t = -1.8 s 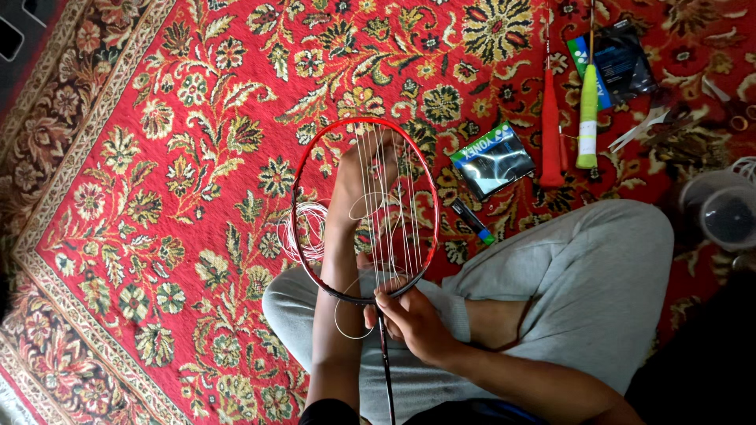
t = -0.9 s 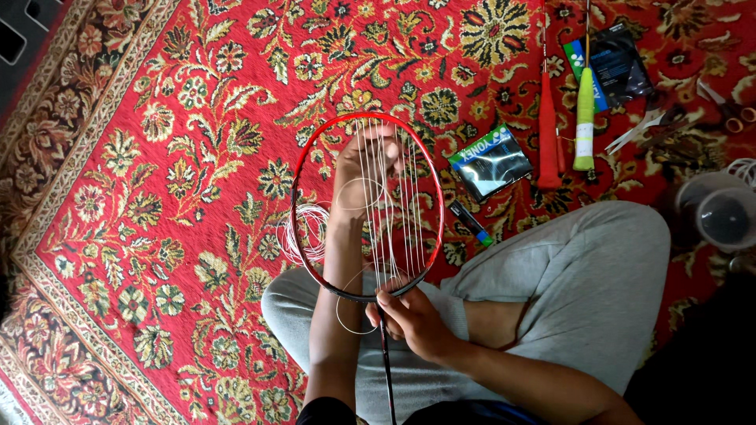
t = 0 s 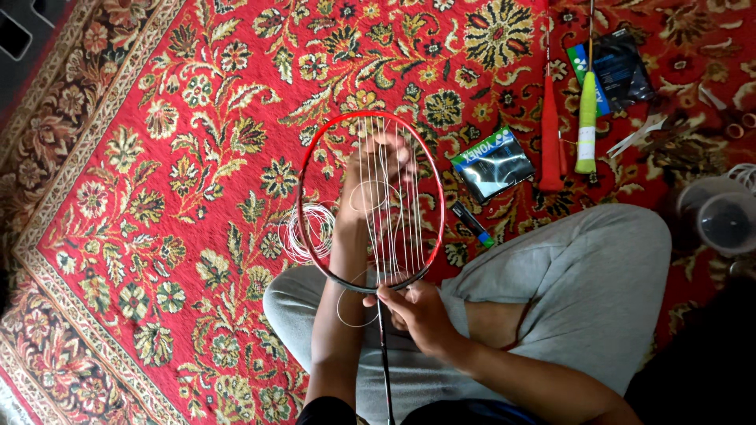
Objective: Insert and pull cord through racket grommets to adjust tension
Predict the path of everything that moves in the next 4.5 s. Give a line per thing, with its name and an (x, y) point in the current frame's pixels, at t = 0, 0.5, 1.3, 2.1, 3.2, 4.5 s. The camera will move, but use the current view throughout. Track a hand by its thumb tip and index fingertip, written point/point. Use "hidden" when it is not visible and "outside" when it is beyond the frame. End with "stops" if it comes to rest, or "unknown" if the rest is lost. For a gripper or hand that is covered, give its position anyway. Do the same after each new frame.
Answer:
red and black badminton racket: (371, 210) (393, 195) (369, 208) (390, 187) (343, 124) (356, 132)
white racket string: (371, 196) (402, 189) (376, 238) (410, 174) (407, 217) (415, 248)
left hand: (406, 157)/(402, 147) (405, 186)/(407, 175) (413, 142)/(418, 138) (426, 182)/(422, 173) (335, 196)/(363, 194) (363, 212)/(373, 241)
right hand: (380, 290)/(383, 291) (399, 281)/(393, 284) (386, 295)/(382, 292) (392, 275)/(387, 274) (392, 280)/(416, 291) (435, 201)/(429, 227)

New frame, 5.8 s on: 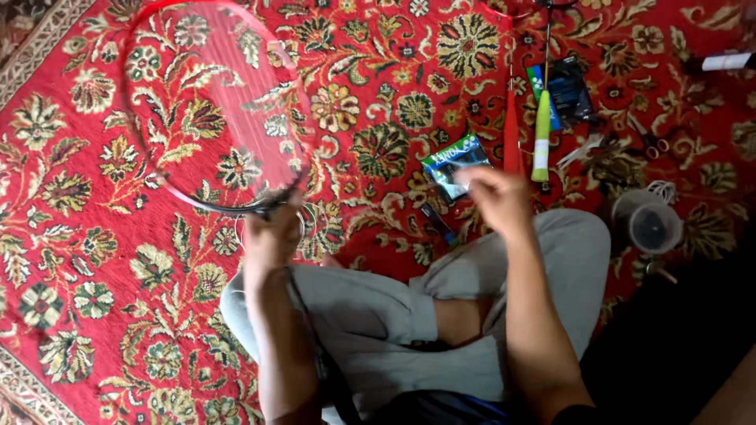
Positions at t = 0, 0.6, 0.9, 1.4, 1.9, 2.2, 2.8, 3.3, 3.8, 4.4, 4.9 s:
red and black badminton racket: (220, 118) (339, 117) (305, 112) (344, 121) (354, 122) (363, 122) (356, 124) (378, 125) (395, 135) (408, 159) (410, 162)
white racket string: (390, 191) (385, 216) (383, 198) (385, 223) (402, 222) (414, 202) (421, 211) (429, 220) (464, 219) (450, 191) (460, 193)
left hand: (301, 202)/(302, 213) (386, 210)/(368, 235) (360, 199)/(342, 232) (385, 206)/(367, 237) (394, 212)/(375, 241) (398, 211)/(381, 240) (387, 205)/(372, 193) (401, 213)/(380, 246) (421, 220)/(402, 259) (428, 239)/(410, 268) (431, 243)/(422, 261)
right hand: (466, 184)/(457, 174) (397, 206)/(391, 204) (465, 159)/(461, 155) (461, 179)/(451, 171) (411, 211)/(401, 211) (435, 189)/(433, 184) (449, 181)/(446, 177) (448, 185)/(449, 185) (444, 196)/(442, 189) (460, 144)/(459, 148) (467, 135)/(463, 139)

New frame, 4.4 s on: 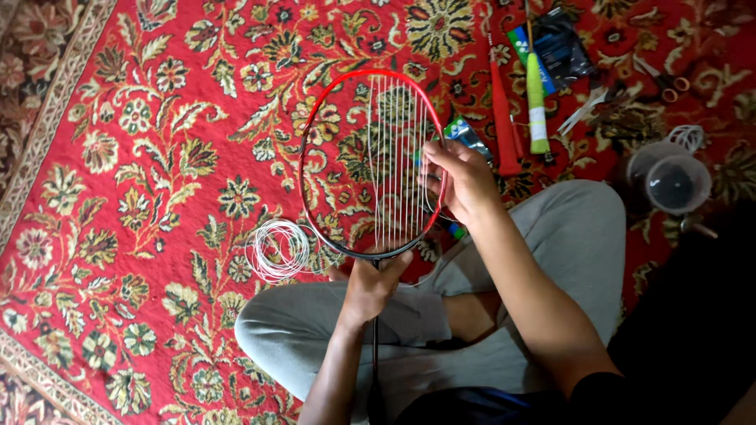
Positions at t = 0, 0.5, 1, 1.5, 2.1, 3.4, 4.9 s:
red and black badminton racket: (374, 174) (379, 175) (370, 185) (366, 203) (364, 203) (363, 184) (365, 177)
white racket string: (428, 195) (437, 195) (426, 193) (410, 199) (408, 201) (423, 216) (424, 222)
left hand: (410, 250)/(395, 283) (414, 252)/(407, 273) (410, 259)/(398, 293) (403, 278)/(381, 307) (402, 278)/(382, 305) (399, 270)/(400, 278) (400, 263)/(406, 258)
right hand: (428, 146)/(430, 148) (431, 137)/(432, 139) (454, 119)/(452, 111) (439, 132)/(453, 97) (431, 137)/(444, 104) (417, 198)/(418, 133) (420, 233)/(417, 221)

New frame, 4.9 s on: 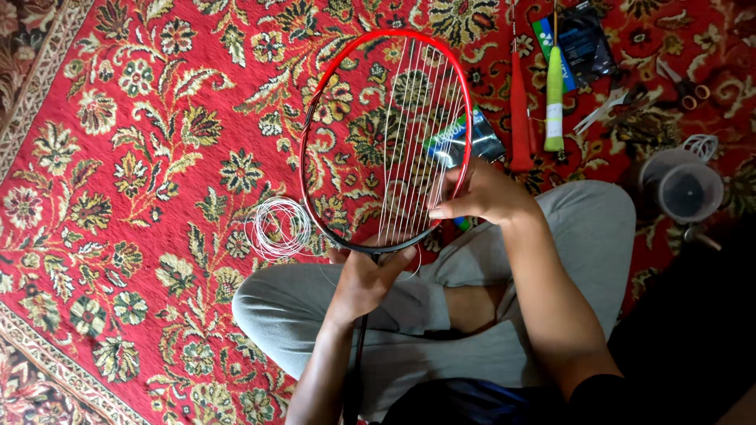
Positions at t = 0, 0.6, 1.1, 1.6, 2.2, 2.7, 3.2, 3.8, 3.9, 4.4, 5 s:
red and black badminton racket: (385, 153) (407, 116) (338, 118) (324, 113) (330, 129) (346, 125) (356, 124) (361, 128) (362, 127) (321, 121) (348, 122)
white racket string: (439, 207) (443, 199) (422, 164) (398, 193) (394, 220) (404, 220) (408, 215) (406, 224) (405, 223) (393, 207) (404, 218)
left hand: (415, 245)/(420, 241) (420, 222)/(414, 237) (382, 199)/(371, 236) (370, 191)/(371, 182) (378, 208)/(370, 223) (390, 218)/(393, 210) (397, 222)/(400, 211) (404, 216)/(405, 212) (404, 214)/(404, 211) (355, 221)/(383, 189) (387, 206)/(386, 219)
right hand: (434, 217)/(431, 204) (453, 195)/(456, 178) (448, 144)/(449, 148) (411, 197)/(424, 233) (401, 214)/(423, 229) (434, 186)/(432, 179) (424, 188)/(417, 180) (410, 194)/(405, 187) (415, 189)/(408, 188) (401, 230)/(403, 255) (421, 201)/(433, 218)

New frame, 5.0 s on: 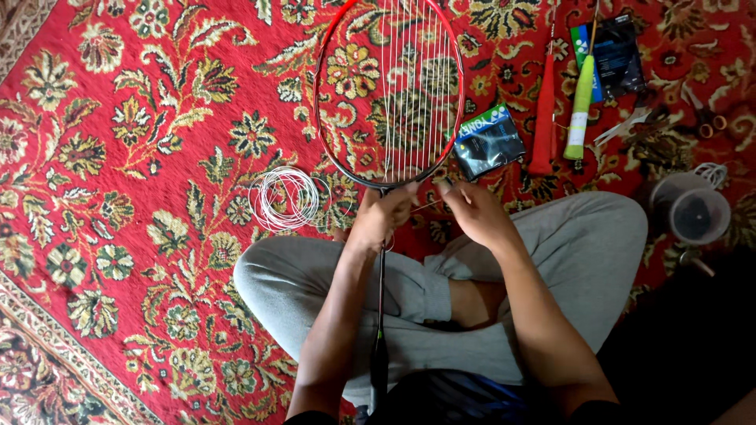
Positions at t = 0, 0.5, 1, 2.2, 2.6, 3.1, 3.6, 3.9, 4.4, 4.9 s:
red and black badminton racket: (389, 97) (393, 99) (401, 106) (383, 103) (383, 98) (378, 96) (398, 44) (372, 60) (462, 103) (483, 89)
white racket string: (425, 205) (433, 196) (438, 197) (412, 217) (409, 216) (279, 205) (386, 139) (403, 155) (376, 182) (275, 210)
left hand: (414, 190)/(411, 203) (426, 203)/(427, 196) (433, 203)/(432, 195) (415, 198)/(413, 205) (412, 202)/(415, 200) (402, 180)/(396, 194) (377, 173)/(386, 158) (406, 192)/(414, 183) (335, 207)/(341, 206) (396, 218)/(403, 214)
right hand: (445, 191)/(453, 209) (458, 177)/(450, 170) (459, 183)/(486, 143) (418, 216)/(451, 232) (411, 219)/(434, 237) (364, 278)/(356, 262) (413, 177)/(415, 157) (435, 187)/(435, 174) (495, 209)/(502, 192) (413, 224)/(406, 176)

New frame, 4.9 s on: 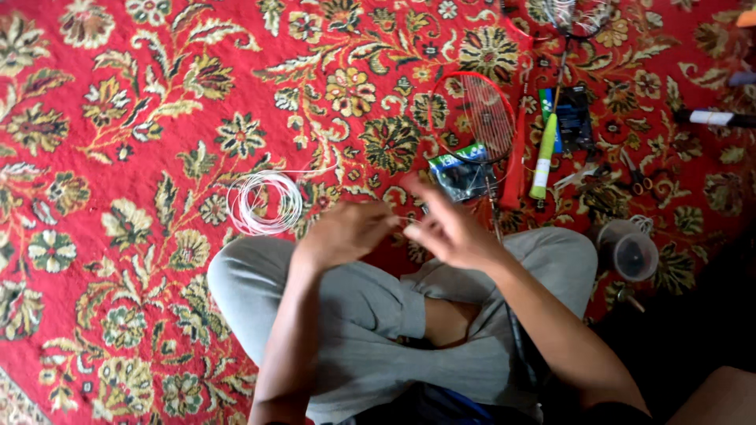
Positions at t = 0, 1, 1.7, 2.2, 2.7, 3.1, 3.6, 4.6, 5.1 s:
white racket string: (269, 203) (224, 215) (226, 211) (245, 207) (240, 208) (214, 203) (227, 210) (202, 217) (248, 205)
left hand: (392, 223)/(397, 221) (289, 221)/(304, 204) (310, 199)/(316, 193) (200, 190)/(208, 171) (213, 185)/(210, 173) (288, 178)/(293, 176) (169, 179)/(166, 176) (282, 191)/(282, 185) (203, 176)/(197, 172)
right hand: (407, 231)/(405, 185) (349, 188)/(349, 189) (340, 191)/(333, 192) (403, 59)/(401, 37) (446, 52)/(439, 49) (328, 151)/(319, 113) (435, 34)/(429, 26) (294, 172)/(279, 138) (410, 69)/(403, 80)

